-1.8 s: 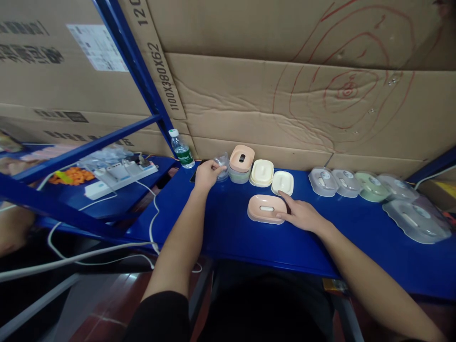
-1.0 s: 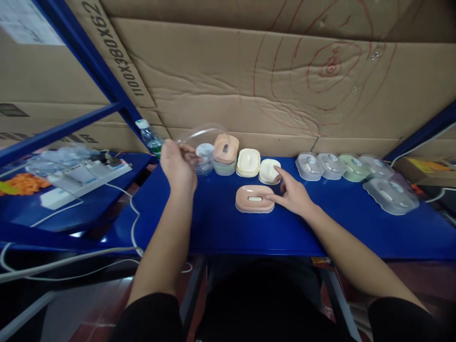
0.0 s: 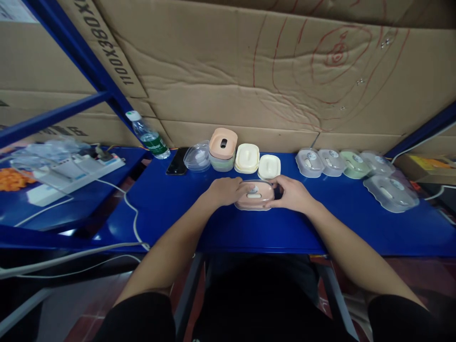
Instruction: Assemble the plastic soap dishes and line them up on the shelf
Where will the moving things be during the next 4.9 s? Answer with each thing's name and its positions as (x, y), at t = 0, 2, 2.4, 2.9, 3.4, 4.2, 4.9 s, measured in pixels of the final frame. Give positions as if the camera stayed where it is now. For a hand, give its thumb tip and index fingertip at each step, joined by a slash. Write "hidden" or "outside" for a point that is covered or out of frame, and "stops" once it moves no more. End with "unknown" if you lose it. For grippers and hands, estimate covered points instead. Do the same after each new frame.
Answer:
pink soap dish: (254, 198) (361, 194) (369, 199) stops
clear plastic lid: (254, 193) (363, 190) (370, 194) stops
cream soap dish base: (269, 167) (269, 167) (269, 167) (270, 180) (263, 192) (245, 198) (251, 196)
pink slotted soap dish body: (223, 143) (223, 143) (223, 143) (223, 143) (223, 143) (224, 140) (253, 169)
left hand: (251, 185)/(240, 189) (250, 183)/(248, 177) (257, 193)/(255, 186) (256, 188)/(253, 176) (246, 174)/(245, 165) (228, 158)/(229, 158) (230, 156)/(236, 159)
right hand: (265, 207)/(268, 185) (355, 200)/(367, 185) (308, 197)/(312, 175) (259, 209)/(259, 184) (266, 208)/(262, 189) (249, 200)/(242, 187) (271, 162)/(267, 159)

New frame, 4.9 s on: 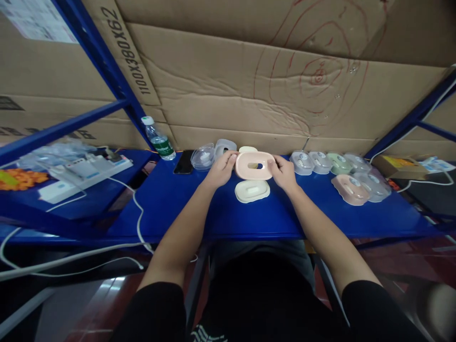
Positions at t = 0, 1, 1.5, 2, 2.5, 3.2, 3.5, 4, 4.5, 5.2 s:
pink slotted soap dish body: (255, 165) (253, 188) (252, 187) (252, 187) (252, 187) (251, 189) (252, 186) (253, 185) (257, 184) (278, 164)
clear plastic lid: (204, 157) (204, 157) (205, 156) (219, 137) (253, 172) (251, 184) (253, 182) (254, 181) (257, 180) (279, 161)
left hand: (236, 154)/(240, 158) (247, 183)/(242, 180) (209, 161)/(207, 160) (202, 137)/(202, 144) (244, 165)/(245, 163) (244, 179)/(239, 185) (246, 178)/(241, 180) (247, 178)/(242, 182) (252, 178)/(242, 186) (256, 178)/(256, 169)
right hand: (270, 160)/(266, 158) (262, 177)/(262, 182) (262, 177)/(263, 182) (268, 166)/(269, 161) (267, 165)/(266, 161) (260, 177)/(258, 176) (260, 179)/(261, 174) (259, 182)/(263, 176) (251, 191)/(251, 178) (272, 171)/(274, 163)

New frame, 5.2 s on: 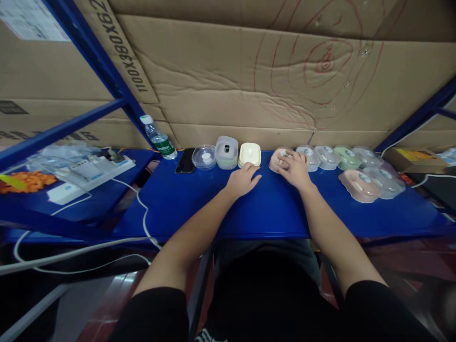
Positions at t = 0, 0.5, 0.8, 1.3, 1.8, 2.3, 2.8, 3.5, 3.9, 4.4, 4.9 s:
cream soap dish base: (250, 154) (252, 156) (252, 157) (255, 154) (262, 174) (261, 196) (261, 196) (261, 196) (261, 196) hidden hidden
gray slotted soap dish body: (227, 148) (227, 148) (227, 148) (227, 148) (227, 148) (227, 148) (222, 143) (260, 178) (259, 189) (256, 187) (255, 188)
left hand: (259, 176)/(259, 167) (250, 172)/(252, 167) (249, 173)/(250, 170) (250, 172)/(248, 170) (250, 166)/(245, 169) (239, 164)/(235, 163) (223, 156)/(221, 155) (248, 168)/(249, 164) (250, 187)/(249, 189) (248, 180)/(243, 186) (244, 173)/(240, 173)
right hand: (276, 168)/(277, 160) (285, 166)/(283, 159) (287, 162)/(288, 157) (278, 164)/(277, 158) (273, 167)/(279, 174) (264, 183)/(278, 188) (267, 178)/(273, 182) unknown

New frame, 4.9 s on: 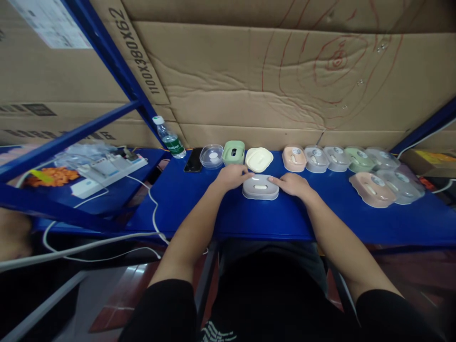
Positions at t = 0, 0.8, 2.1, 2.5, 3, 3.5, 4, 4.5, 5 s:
gray slotted soap dish body: (261, 187) (260, 187) (263, 191) (263, 188) (265, 189) (264, 186) (294, 187) (347, 186) (347, 186)
clear plastic lid: (212, 155) (206, 143) (264, 185) (263, 183) (266, 184) (265, 181) (294, 183) (347, 183) (347, 183)
left hand: (251, 172)/(246, 172) (208, 146)/(203, 148) (260, 178)/(251, 184) (260, 179)/(251, 176) (263, 180)/(256, 176) (262, 177)/(254, 174) (254, 167)/(251, 163) (252, 172)/(256, 166) (253, 165)/(253, 166)
right hand: (268, 177)/(281, 189) (270, 175)/(279, 185) (271, 174)/(282, 184) (271, 193)/(274, 174) (273, 200)/(266, 171) (272, 197)/(267, 168) (291, 192)/(289, 177) (271, 187)/(270, 172) (272, 167)/(278, 144)

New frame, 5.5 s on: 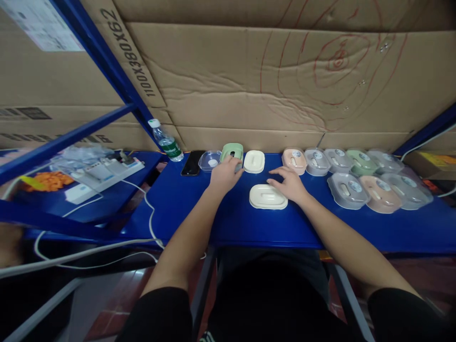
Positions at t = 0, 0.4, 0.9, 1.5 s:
green slotted soap dish body: (232, 153) (233, 147) (268, 180) (268, 194)
left hand: (242, 172)/(240, 167) (233, 160)/(232, 157) (251, 167)/(253, 170) (227, 170)/(221, 161)
right hand: (267, 180)/(267, 174) (272, 175)/(273, 164) (278, 174)/(276, 174) (275, 180)/(279, 168)

